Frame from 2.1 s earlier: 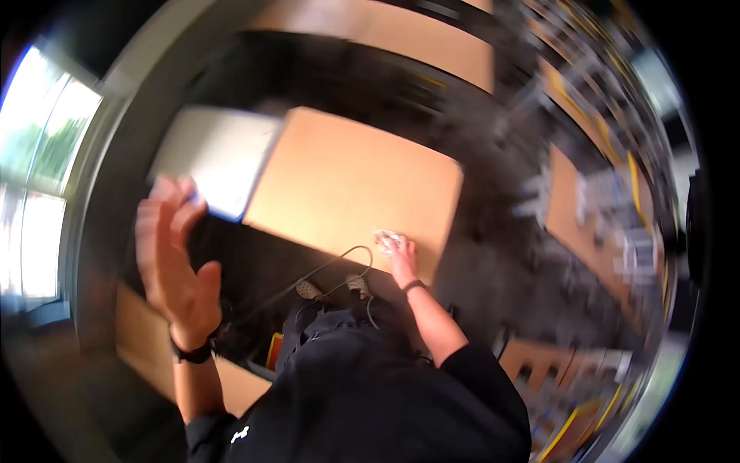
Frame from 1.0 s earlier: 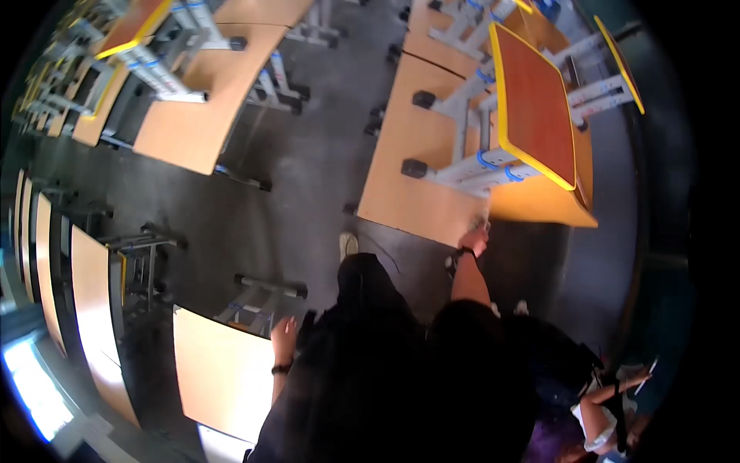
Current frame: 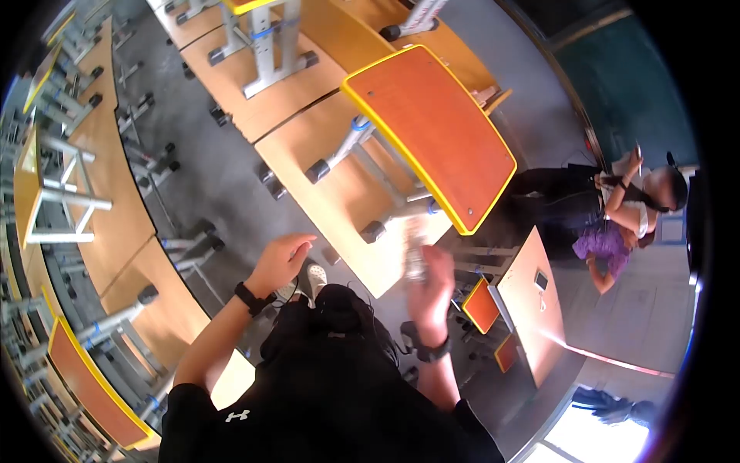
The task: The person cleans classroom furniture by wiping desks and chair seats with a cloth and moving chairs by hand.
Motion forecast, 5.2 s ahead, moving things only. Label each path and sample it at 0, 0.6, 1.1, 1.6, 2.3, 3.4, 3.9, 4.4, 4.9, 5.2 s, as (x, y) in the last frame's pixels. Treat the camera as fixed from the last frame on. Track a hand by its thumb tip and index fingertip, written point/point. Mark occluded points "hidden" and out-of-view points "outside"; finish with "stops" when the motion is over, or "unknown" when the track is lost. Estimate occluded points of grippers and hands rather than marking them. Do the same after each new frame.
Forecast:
grey cleaning cloth: (413, 249) (405, 119) (428, 117) (422, 69) (501, 198) (345, 398) (321, 386) (322, 349) (311, 372) (303, 365)
red stool with yellow trim: (434, 133) (434, 133) (446, 127) (432, 129) (431, 135) (297, 297) (284, 299) (305, 282) (285, 292) (294, 294)
left hand: (308, 246)/(314, 239) (353, 82)/(362, 58) (365, 88)/(373, 63) (355, 90)/(368, 71) (386, 60)/(387, 76) (273, 182)/(290, 200) (270, 234)/(276, 244) (305, 252)/(306, 257) (319, 274)/(317, 280) (313, 275)/(310, 280)
right hand: (417, 273)/(422, 246) (415, 158)/(423, 126) (438, 160)/(440, 122) (406, 90)/(415, 76) (487, 186)/(494, 202) (346, 388)/(343, 384) (319, 378)/(327, 378) (326, 342)/(314, 346) (310, 367)/(309, 367) (305, 358)/(298, 358)

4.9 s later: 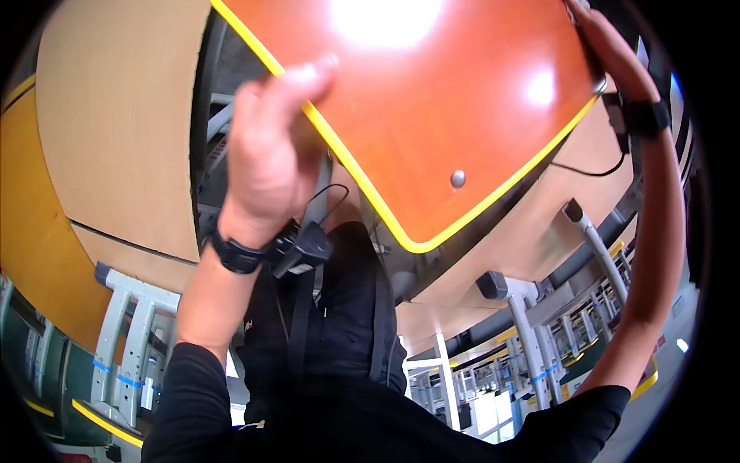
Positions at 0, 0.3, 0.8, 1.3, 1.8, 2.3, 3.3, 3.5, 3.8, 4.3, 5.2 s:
grey cleaning cloth: (576, 7) (567, 21) outside outside outside (59, 89) (98, 296) (72, 413) (128, 437) (114, 425) (122, 436)
red stool with yellow trim: (422, 81) (418, 60) (324, 30) hidden hidden hidden hidden hidden hidden hidden hidden
red stool with yellow trim: (106, 426) (106, 426) (106, 426) (106, 426) (106, 426) (106, 426) (106, 426) (106, 426) (128, 394) (128, 396) (131, 400)
left hand: (311, 63)/(345, 50) (340, 66)/(359, 58) (289, 86)/(290, 75) (243, 127)/(237, 125) (200, 245)/(197, 232) (123, 351)/(127, 349) outside (185, 461)/(179, 458) (162, 431)/(158, 423) (160, 429)/(152, 423) outside
right hand: (569, 8)/(562, 7) (554, 16)/(549, 26) outside (282, 1)/outside (164, 26)/(135, 0) (69, 96)/(53, 89) (89, 307)/(92, 289) (80, 423)/(73, 412) (151, 442)/(134, 438) (129, 433)/(120, 427) (137, 440)/(122, 433)

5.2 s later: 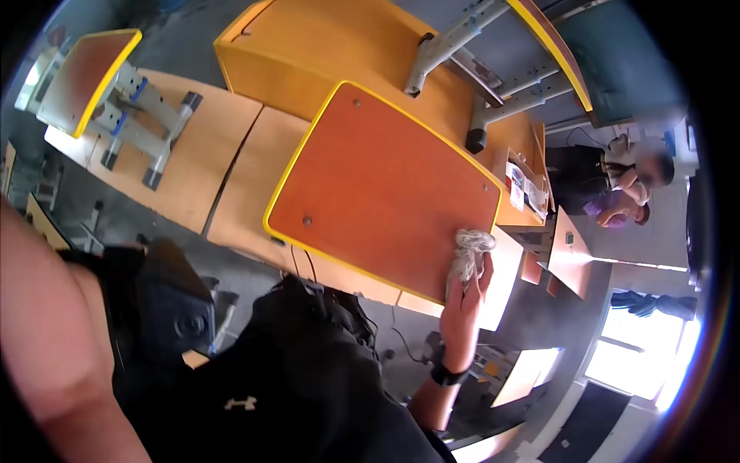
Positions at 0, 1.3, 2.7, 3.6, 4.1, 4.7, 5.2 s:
grey cleaning cloth: (471, 252) (429, 242) (429, 242) (366, 186) (480, 265) (472, 257) (476, 260)
right hand: (457, 277)/(467, 251) (471, 280)/(478, 196) (482, 302)/(517, 242) (333, 236)/(349, 185) (468, 271)/(478, 255) (473, 252)/(467, 243) (478, 252)/(467, 247)

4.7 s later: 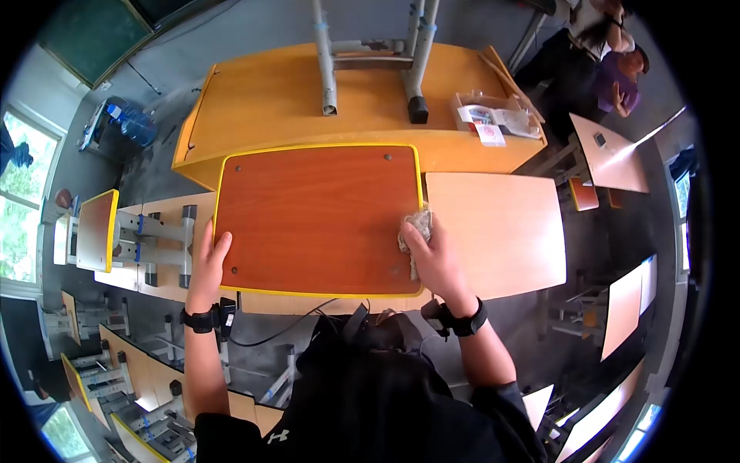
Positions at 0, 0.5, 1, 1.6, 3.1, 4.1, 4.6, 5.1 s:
grey cleaning cloth: (415, 231) (425, 231) (366, 392) outside hidden (396, 424) (380, 423) (357, 434)
red stool with yellow trim: (318, 220) (330, 224) (314, 308) (354, 417) hidden (405, 376) (395, 374) (393, 382)
left hand: (225, 233)/(223, 216) (225, 221)/(243, 213) (221, 270)/(244, 266) (290, 411)/(305, 404) unknown
right hand: (404, 226)/(406, 219) (414, 223)/(412, 222) (383, 380)/(372, 364) outside unknown

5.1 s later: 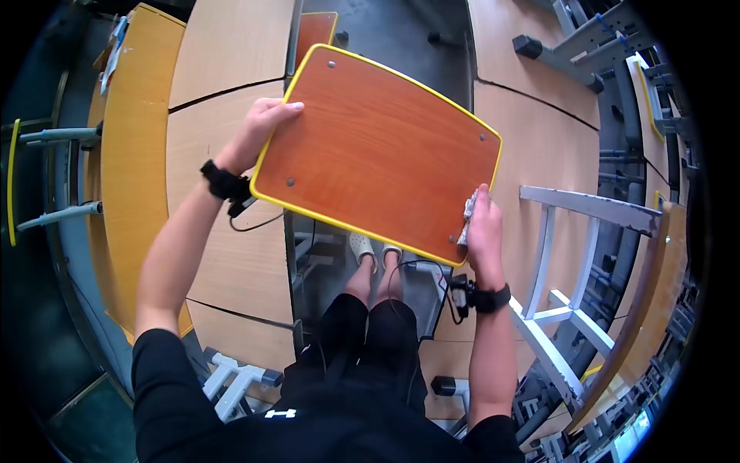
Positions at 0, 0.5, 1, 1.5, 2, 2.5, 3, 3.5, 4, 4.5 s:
grey cleaning cloth: (468, 216) (480, 173) (386, 125) (327, 156) (330, 156) (250, 211) (255, 282) (235, 269) (161, 398) outside
red stool with yellow trim: (379, 153) (382, 165) (357, 177) (322, 196) hidden hidden hidden hidden hidden hidden
red stool with yellow trim: (168, 446) (168, 446) (168, 446) (168, 446) (168, 446) (168, 446) (168, 446) (168, 446) (168, 446) (194, 462)
left hand: (306, 96)/(311, 117) (311, 159)/(321, 167) (356, 237)/(362, 235) (325, 243)/(327, 244) (339, 235)/(333, 230) (239, 307)/(242, 298) (217, 363)/(219, 358) (231, 444)/(222, 440) outside outside
right hand: (484, 176)/(468, 199) (488, 138)/(469, 158) (382, 116)/(395, 124) (324, 158)/(333, 158) (335, 157)/(334, 151) (257, 231)/(244, 223) (273, 298)/(258, 296) (250, 279)/(232, 275) (172, 404)/(163, 397) outside

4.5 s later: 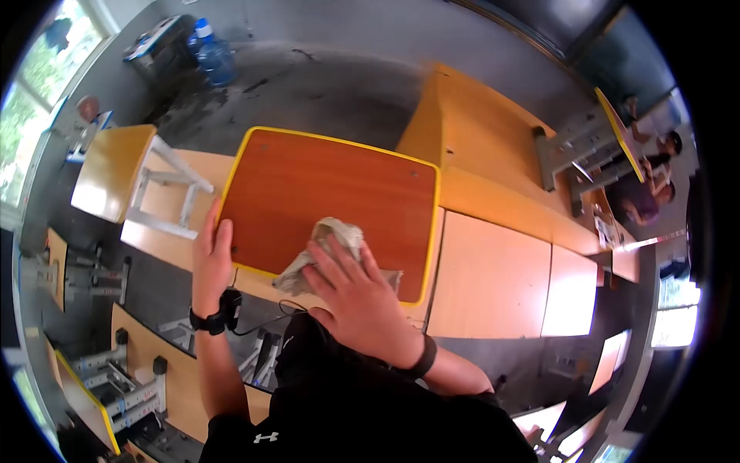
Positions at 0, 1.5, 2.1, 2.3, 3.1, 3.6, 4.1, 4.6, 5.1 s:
grey cleaning cloth: (327, 255) hidden (420, 333) (389, 299) (296, 297) hidden hidden hidden hidden
red stool with yellow trim: (330, 211) (335, 219) (339, 223) (340, 226) (338, 224) (333, 246) (329, 340) (329, 414) (348, 384)
left hand: (226, 222)/(220, 199) (212, 214)/(228, 185) (212, 215)/(229, 188) (213, 218)/(230, 188) (263, 134)/(281, 133) (246, 167)/(263, 177) (301, 305)/(345, 298) (327, 397)/(365, 396) (353, 367)/(371, 365)
right hand: (319, 307)/(314, 268) (329, 374)/(330, 375) (409, 339)/(419, 336) (395, 312)/(397, 309) (335, 301)/(336, 280) (317, 301)/(320, 280) (315, 405)/(316, 385) outside/(316, 454) (329, 448)/(334, 434)

